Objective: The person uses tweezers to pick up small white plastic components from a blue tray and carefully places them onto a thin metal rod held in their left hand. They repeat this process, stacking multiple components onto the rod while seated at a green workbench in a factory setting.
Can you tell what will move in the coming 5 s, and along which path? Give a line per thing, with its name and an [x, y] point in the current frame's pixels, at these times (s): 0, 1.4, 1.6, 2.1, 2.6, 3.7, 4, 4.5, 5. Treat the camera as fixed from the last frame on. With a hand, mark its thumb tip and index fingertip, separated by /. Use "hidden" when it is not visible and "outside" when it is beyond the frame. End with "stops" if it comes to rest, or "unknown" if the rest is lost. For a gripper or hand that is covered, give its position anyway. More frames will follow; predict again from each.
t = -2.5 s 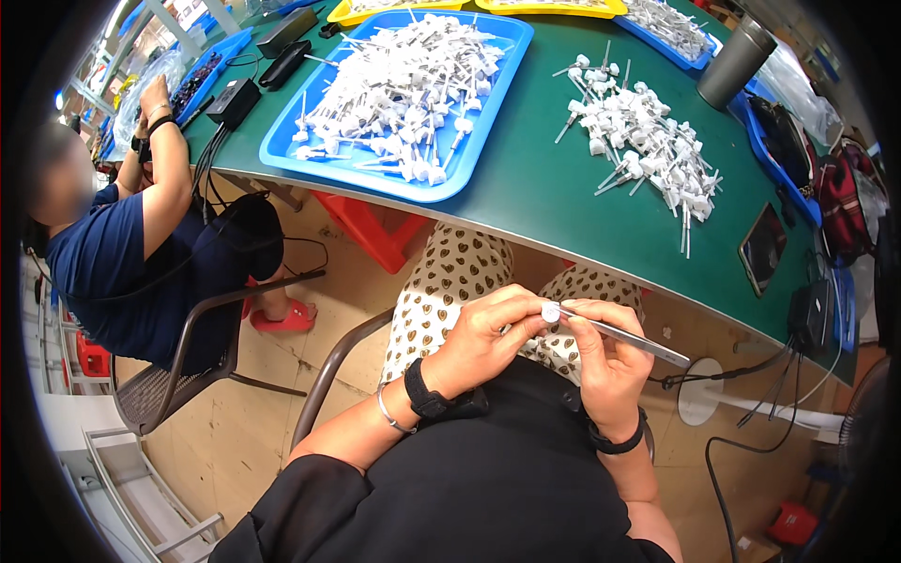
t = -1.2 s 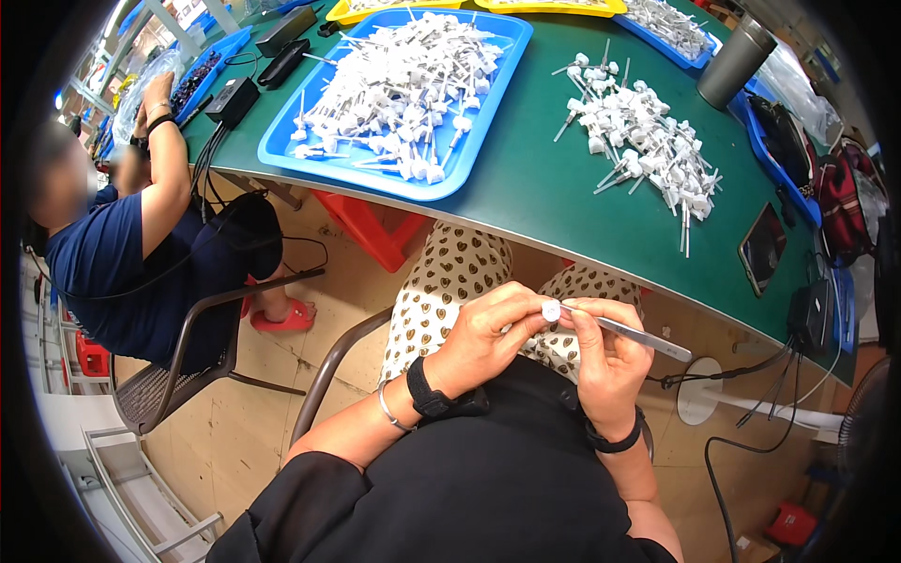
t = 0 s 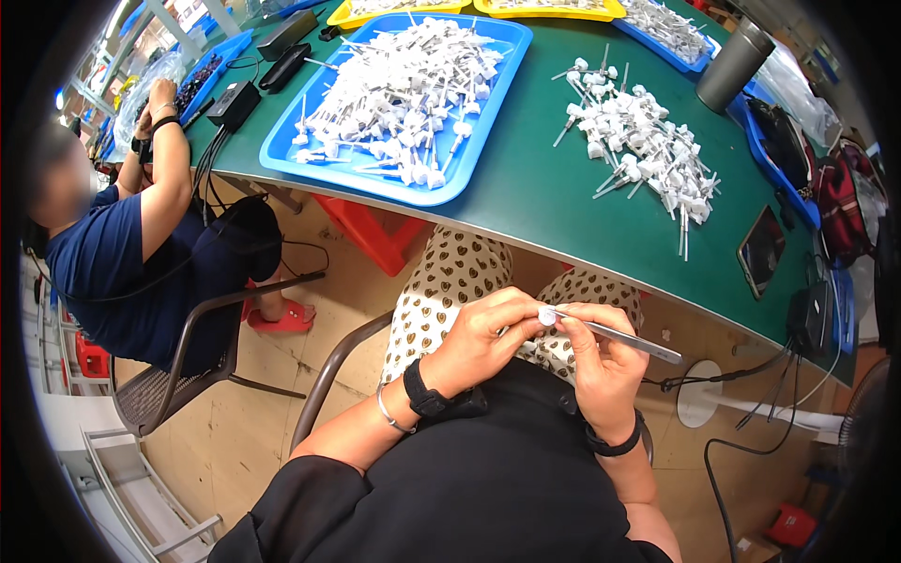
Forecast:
white plastic component with thin stem: [546, 315] [545, 320] [544, 319] [543, 319] [547, 330] [540, 312] [539, 307] [535, 305] [533, 282]
left hand: [538, 322]/[547, 309] [540, 329]/[548, 314] [540, 329]/[548, 314] [539, 327]/[547, 312] [539, 334]/[551, 320] [537, 322]/[549, 313] [534, 323]/[547, 311] [532, 321]/[545, 310] [531, 297]/[542, 299]
right hand: [569, 322]/[571, 313] [560, 323]/[565, 315] [561, 323]/[566, 317] [562, 322]/[566, 317] [562, 324]/[567, 319] [571, 316]/[574, 305] [572, 315]/[577, 301] stops

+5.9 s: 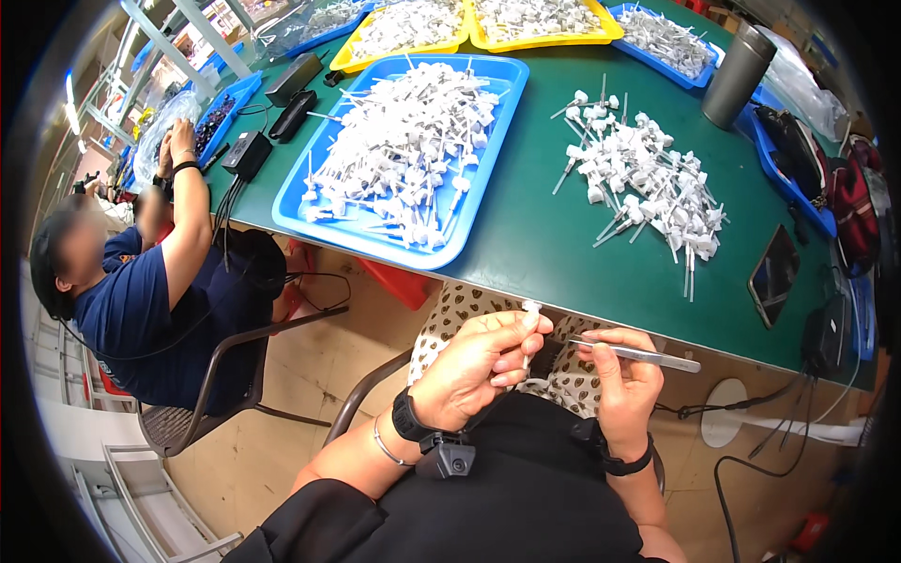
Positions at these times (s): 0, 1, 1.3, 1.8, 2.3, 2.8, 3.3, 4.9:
metal tweezers: [635, 353] [628, 375] [625, 372] [623, 368] [639, 375] [651, 375] [655, 379] [621, 380]
white plastic component with thin stem: [532, 310] [524, 341] [525, 341] [528, 342] hidden hidden hidden hidden
white plastic component with thin stem: [573, 152] [573, 152] [573, 152] [573, 152] [573, 152] [572, 178] [569, 212] [552, 360]
left hand: [530, 311]/[547, 328] [525, 353]/[544, 339] [527, 350]/[545, 337] [529, 351]/[544, 341] [369, 159]/[344, 128] [569, 171]/[554, 169] [552, 240]/[554, 238] [549, 364]/[556, 352]
right hand: [596, 346]/[601, 334] [581, 369]/[590, 353] [577, 366]/[585, 351] [578, 363]/[586, 348] [595, 365]/[603, 351] [608, 366]/[614, 349] [612, 370]/[618, 353] [572, 364]/[576, 356]

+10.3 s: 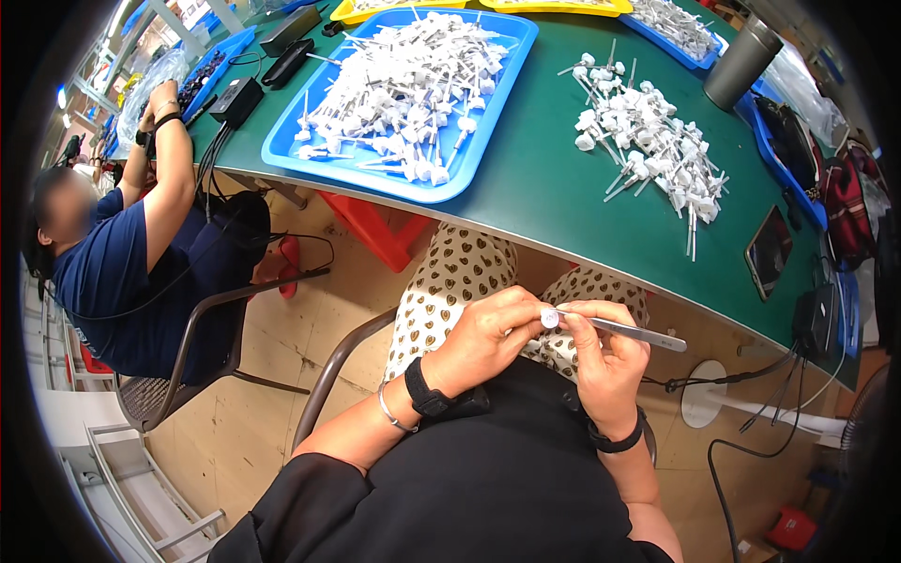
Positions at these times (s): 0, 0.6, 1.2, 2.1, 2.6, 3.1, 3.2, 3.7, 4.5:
metal tweezers: [624, 329] [624, 333] [646, 327] [633, 322] [641, 317] [665, 325] [662, 327] stops
white plastic component with thin stem: [549, 317] [549, 315] [542, 310] [535, 266] [535, 257] [427, 97] hidden hidden hidden
white plastic component with thin stem: [584, 142] [584, 142] [584, 142] [584, 142] [584, 142] [584, 142] [584, 142] [580, 145] [556, 143]
left hand: [544, 325]/[552, 313] [545, 324]/[554, 313] [543, 319]/[555, 309] [531, 280]/[551, 284] [529, 259]/[548, 279] [426, 125]/[422, 112] [373, 79]/[362, 54] [581, 147]/[573, 133] [570, 165]/[572, 163]
right hand: [570, 316]/[573, 309] [571, 316]/[574, 311] [594, 316]/[600, 301] [589, 312]/[596, 300] [598, 307]/[603, 294] [619, 310]/[624, 296] [614, 312]/[622, 298] [618, 316]/[625, 302] [618, 320]/[623, 305]

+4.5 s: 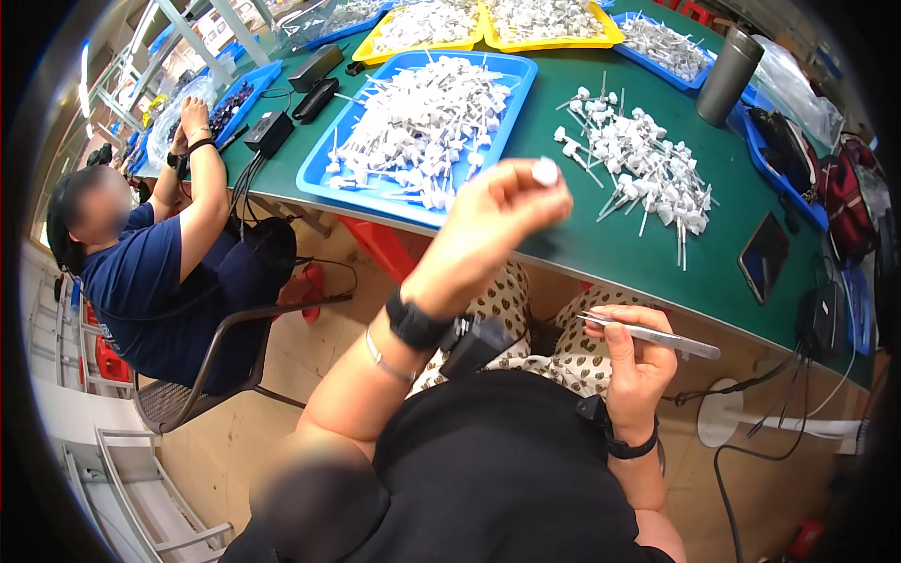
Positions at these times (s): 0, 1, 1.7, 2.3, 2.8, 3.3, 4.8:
metal tweezers: [649, 335] [621, 346] [609, 364] [607, 355] [596, 376] [614, 347] [562, 345]
white plastic component with thin stem: [545, 172] [551, 320] [551, 323] [549, 322] [547, 324] [546, 325] [528, 328]
left hand: [556, 189]/[561, 188] [547, 330]/[555, 319] [548, 334]/[556, 326] [544, 332]/[551, 323] [546, 335]/[554, 332] [546, 335]/[553, 329] [521, 320]/[535, 330]
right hand: [609, 325]/[614, 311] [573, 335]/[579, 324] [559, 339]/[567, 332] [559, 335]/[567, 328] [547, 348]/[556, 339] [563, 337]/[573, 326] [537, 340]/[538, 336]

